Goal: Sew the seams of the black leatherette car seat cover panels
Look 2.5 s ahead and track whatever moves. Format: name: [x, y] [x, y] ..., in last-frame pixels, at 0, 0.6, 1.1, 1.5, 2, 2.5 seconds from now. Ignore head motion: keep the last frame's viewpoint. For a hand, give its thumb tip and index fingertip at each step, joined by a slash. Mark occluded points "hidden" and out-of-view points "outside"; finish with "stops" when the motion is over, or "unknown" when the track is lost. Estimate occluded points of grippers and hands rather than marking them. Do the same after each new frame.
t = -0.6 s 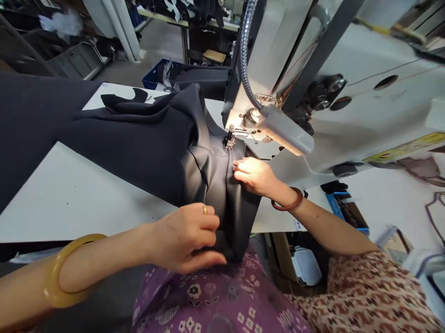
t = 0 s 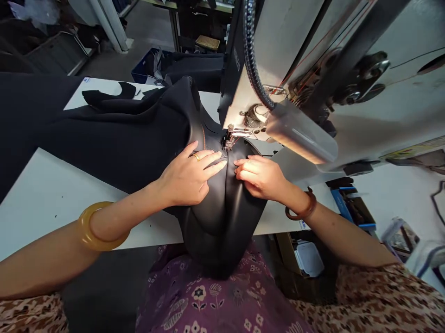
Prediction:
black leatherette car seat cover: [184, 148] [189, 148] [188, 154] [185, 167] [185, 166] [171, 170]
left hand: [205, 179]/[225, 164] [201, 163]/[223, 158] [201, 159]/[219, 157] [198, 153]/[219, 149] [202, 139]/[217, 139] [185, 171]/[184, 158]
right hand: [244, 177]/[238, 180] [243, 166]/[237, 172] [249, 169]/[240, 175] [247, 161]/[241, 168] [245, 155]/[235, 156] [258, 218]/[258, 220]

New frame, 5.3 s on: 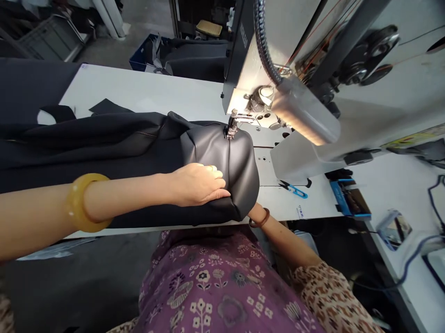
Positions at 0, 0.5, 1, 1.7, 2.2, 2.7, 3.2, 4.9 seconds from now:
black leatherette car seat cover: [167, 162] [170, 160] [162, 152] [159, 185] [160, 175] [161, 168] [164, 164] [164, 182]
left hand: [228, 193]/[212, 191] [248, 218]/[223, 196] [198, 175]/[219, 179] [190, 169]/[210, 174] [194, 150]/[204, 157] [198, 130]/[201, 144] [221, 166]/[220, 165] unknown

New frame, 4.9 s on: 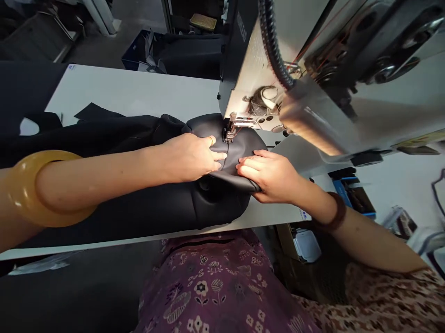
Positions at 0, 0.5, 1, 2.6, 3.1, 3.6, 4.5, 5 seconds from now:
black leatherette car seat cover: [160, 192] [158, 185] [154, 185] hidden [159, 191] [147, 183] [147, 193] [157, 196]
right hand: [250, 184]/[241, 177] [247, 170]/[233, 164] [248, 167]/[233, 161] unknown

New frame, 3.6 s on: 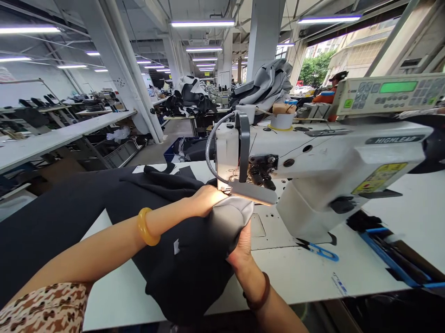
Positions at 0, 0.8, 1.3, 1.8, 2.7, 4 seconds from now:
black leatherette car seat cover: [177, 236] [176, 246] [182, 250] [183, 244] [178, 224] [181, 268]
left hand: [220, 209]/[231, 202] [225, 216]/[223, 214] [229, 220]/[231, 210] unknown
right hand: [243, 208]/[228, 208] [246, 221]/[237, 220] unknown

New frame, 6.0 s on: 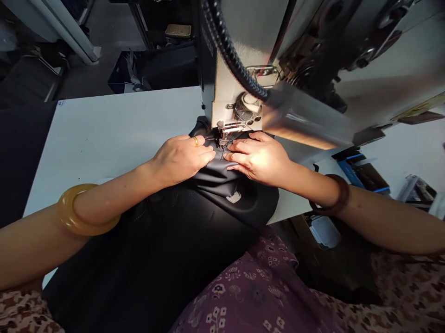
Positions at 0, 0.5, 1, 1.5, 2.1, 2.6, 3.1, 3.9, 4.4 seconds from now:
black leatherette car seat cover: [177, 231] [183, 234] [178, 229] [185, 235] [186, 237] [179, 240] [180, 238] [186, 232] [183, 231]
right hand: [228, 166]/[223, 156] [231, 164]/[227, 154] [226, 174]/[225, 163] [228, 167]/[228, 157] [228, 159]/[229, 153] [223, 167]/[229, 162] [231, 165]/[228, 160] [267, 213]/[259, 205] [257, 254]/[255, 244]

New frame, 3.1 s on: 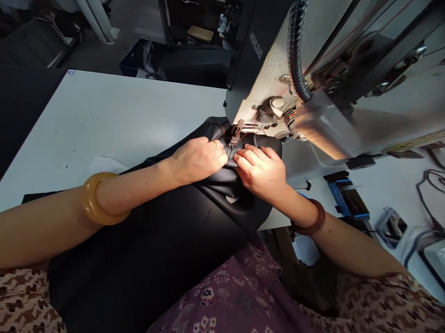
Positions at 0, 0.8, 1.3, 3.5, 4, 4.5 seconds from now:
black leatherette car seat cover: [174, 227] [177, 224] [172, 224] [185, 222] [185, 222] [189, 229]
left hand: [220, 154]/[218, 159] [181, 175]/[176, 154] [162, 194]/[141, 178] unknown
right hand: [237, 164]/[234, 159] [263, 215]/[255, 208] [245, 255]/[243, 247] outside/[295, 321] unknown

